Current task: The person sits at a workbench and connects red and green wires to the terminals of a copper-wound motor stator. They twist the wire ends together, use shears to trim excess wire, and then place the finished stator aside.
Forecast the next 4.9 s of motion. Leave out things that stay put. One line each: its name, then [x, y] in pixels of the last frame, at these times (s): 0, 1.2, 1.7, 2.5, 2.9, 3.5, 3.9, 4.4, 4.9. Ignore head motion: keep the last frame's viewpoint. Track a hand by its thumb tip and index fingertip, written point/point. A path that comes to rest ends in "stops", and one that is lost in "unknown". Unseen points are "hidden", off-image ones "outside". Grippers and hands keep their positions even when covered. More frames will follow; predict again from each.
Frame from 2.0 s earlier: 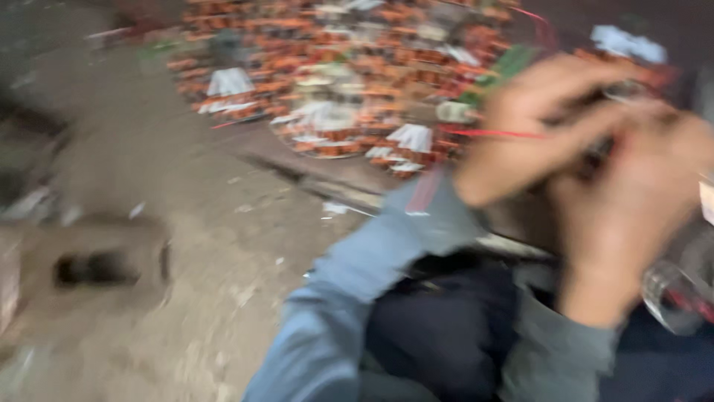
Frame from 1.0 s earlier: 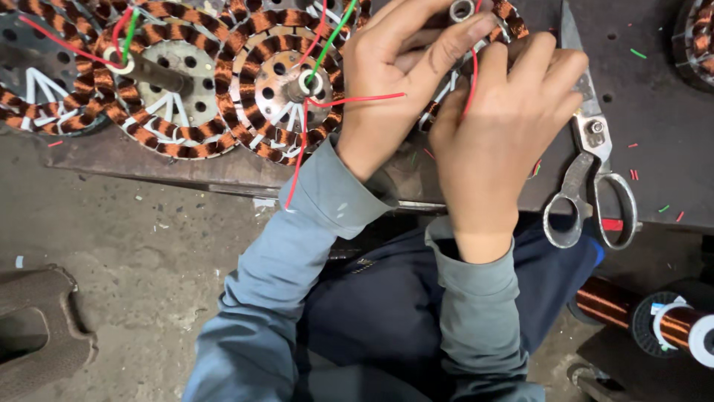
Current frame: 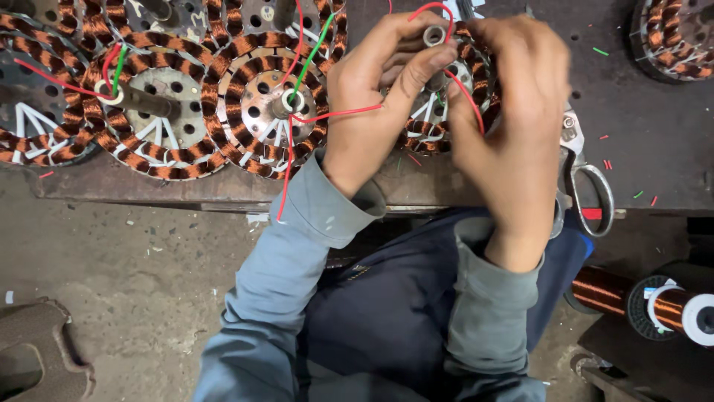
copper-wound stator with red and green leads: [435, 89] [473, 105] [473, 111] [443, 108] [438, 109] [435, 109] [442, 111] [433, 112] [425, 109]
left hand: [443, 59]/[433, 34] [490, 124]/[488, 79] [467, 123]/[464, 94] [452, 129]/[442, 106] [436, 106]/[427, 95] [434, 119]/[421, 101] [418, 147]/[422, 124] [427, 147]/[418, 111] [410, 142]/[407, 111]
right hand: [461, 93]/[477, 44] [483, 121]/[511, 49] [491, 153]/[503, 85] [485, 129]/[486, 105] [460, 112]/[459, 102] [446, 120]/[454, 101] [466, 96]/[479, 91] [476, 81]/[484, 86] [448, 100]/[439, 93]

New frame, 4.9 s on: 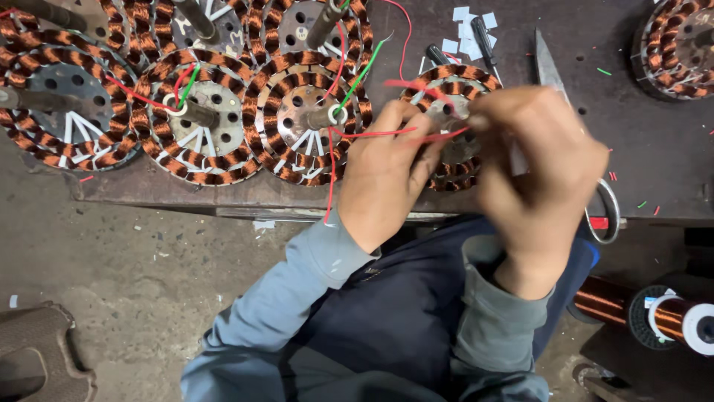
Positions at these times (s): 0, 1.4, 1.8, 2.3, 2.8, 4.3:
copper-wound stator with red and green leads: [455, 126] [453, 130] [454, 131] [479, 133] [478, 136] [478, 142]
left hand: [435, 156]/[434, 128] [442, 160]/[438, 138] [448, 153]/[436, 121] [466, 145]/[467, 124] [476, 154]/[480, 133] [463, 140]/[466, 110]
right hand: [483, 118]/[477, 111] [520, 119]/[539, 121] [510, 121]/[526, 118] [520, 132]/[526, 125] [613, 104]/[606, 102] [527, 133]/[529, 119]

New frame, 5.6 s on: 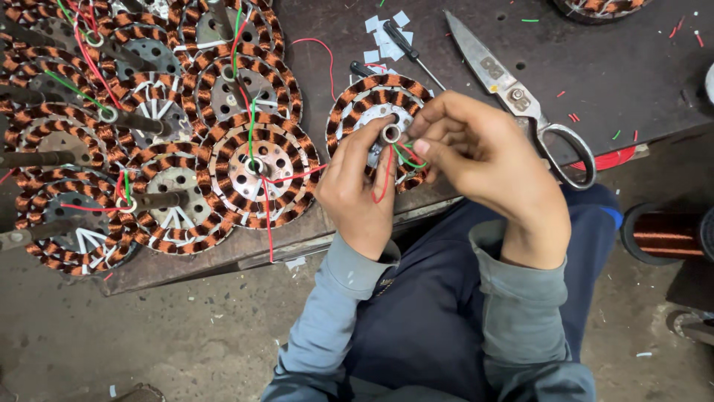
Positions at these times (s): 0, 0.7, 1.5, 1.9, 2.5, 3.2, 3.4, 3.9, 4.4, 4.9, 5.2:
left hand: [387, 143]/[382, 118] [380, 148]/[366, 117] [378, 155]/[392, 144] [406, 160]/[403, 149] [407, 167]/[394, 155] [388, 158]/[376, 137] [389, 160]/[374, 134] [393, 163]/[374, 136] [395, 162]/[371, 133] [386, 155]/[366, 128] [391, 157]/[374, 134]
right hand: [416, 150]/[416, 136] [400, 149]/[408, 134] [463, 193]/[441, 182] [490, 134]/[491, 106] [423, 154]/[429, 144] [424, 165]/[430, 167] [415, 162]/[420, 172] [417, 153]/[425, 171] [408, 148]/[408, 152] [405, 153]/[409, 133] [413, 152]/[415, 138]

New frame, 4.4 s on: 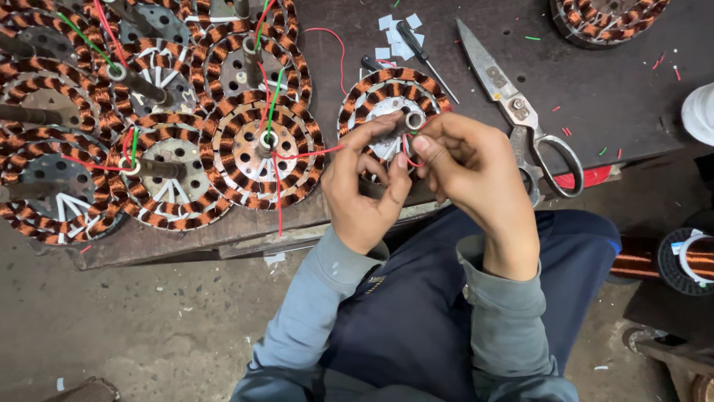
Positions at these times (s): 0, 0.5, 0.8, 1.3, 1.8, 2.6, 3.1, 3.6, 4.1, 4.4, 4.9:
copper-wound stator with red and green leads: [394, 125] [391, 127] [394, 127] [393, 127] [394, 128] [396, 129] [384, 138] [377, 136] [374, 142] [376, 136] [370, 130]
left hand: [401, 157]/[382, 126] [394, 149]/[377, 120] [398, 152]/[384, 127] [391, 147]/[374, 119] [405, 142]/[385, 110] [390, 103]/[385, 98] [375, 93]/[372, 95] [390, 42]/[386, 46] [376, 149]/[346, 107] [398, 165]/[392, 140] [428, 176]/[419, 142]
right hand: [415, 144]/[414, 149] [412, 149]/[418, 130] [420, 149]/[423, 136] [410, 136]/[420, 124] [407, 135]/[435, 101] [395, 131]/[395, 105] [397, 141]/[391, 111] [404, 144]/[390, 121] [414, 153]/[413, 125] [436, 156]/[433, 141] [460, 141]/[459, 126]

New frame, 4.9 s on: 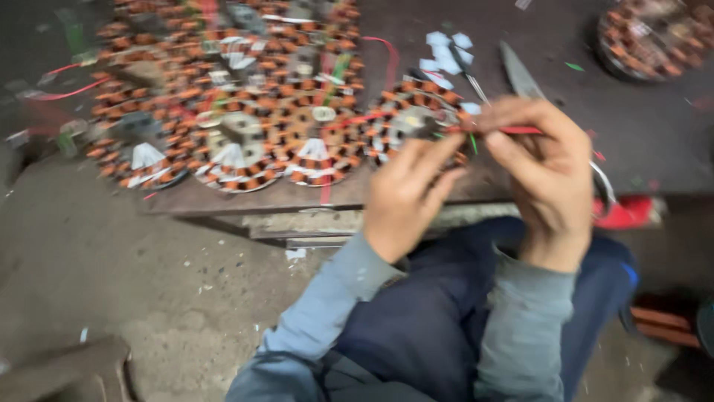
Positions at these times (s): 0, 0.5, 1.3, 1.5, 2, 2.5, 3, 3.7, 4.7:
copper-wound stator with red and green leads: [415, 126] [408, 123] [411, 128] [410, 129] [410, 125] [411, 127] [419, 128] [424, 128] [437, 133]
left hand: [460, 175]/[457, 141] [421, 170]/[424, 158] [427, 169]/[408, 163] [428, 169]/[407, 165] [431, 167]/[409, 168] [420, 138]/[408, 102] [418, 136]/[420, 107] [421, 137]/[420, 117] [434, 92]/[433, 81]
right hand: [494, 143]/[495, 130] [449, 135]/[455, 124] [442, 155]/[450, 147] [446, 159]/[455, 151] [433, 141]/[449, 137] [427, 132]/[434, 129] [430, 129]/[446, 119] [436, 138]/[455, 125] [440, 139]/[437, 123]

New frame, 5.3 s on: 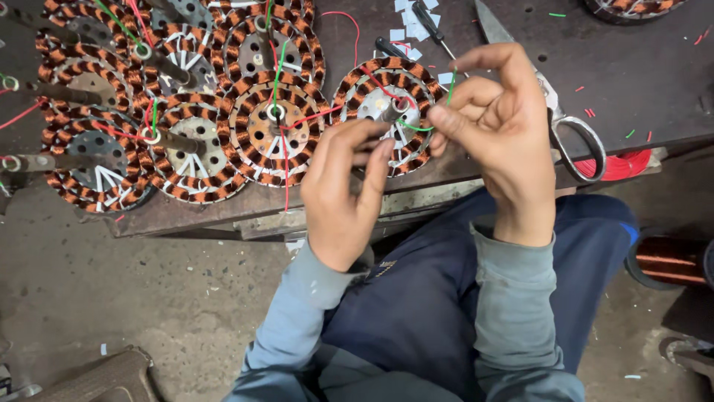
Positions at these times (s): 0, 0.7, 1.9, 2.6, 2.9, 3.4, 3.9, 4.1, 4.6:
left hand: [385, 145]/[377, 126] [396, 147]/[394, 132] [381, 144]/[381, 127] [387, 150]/[385, 132] [383, 142]/[383, 126] [381, 146]/[379, 132] [391, 154]/[391, 142] [396, 158]/[394, 144] [388, 158]/[391, 139]
right hand: [437, 113]/[451, 84] [409, 140]/[412, 136] [405, 138]/[409, 89] [398, 139]/[399, 103] [394, 164]/[392, 101] [407, 139]/[416, 121] [410, 126]/[415, 111] [407, 128]/[408, 112] [403, 137]/[403, 118]

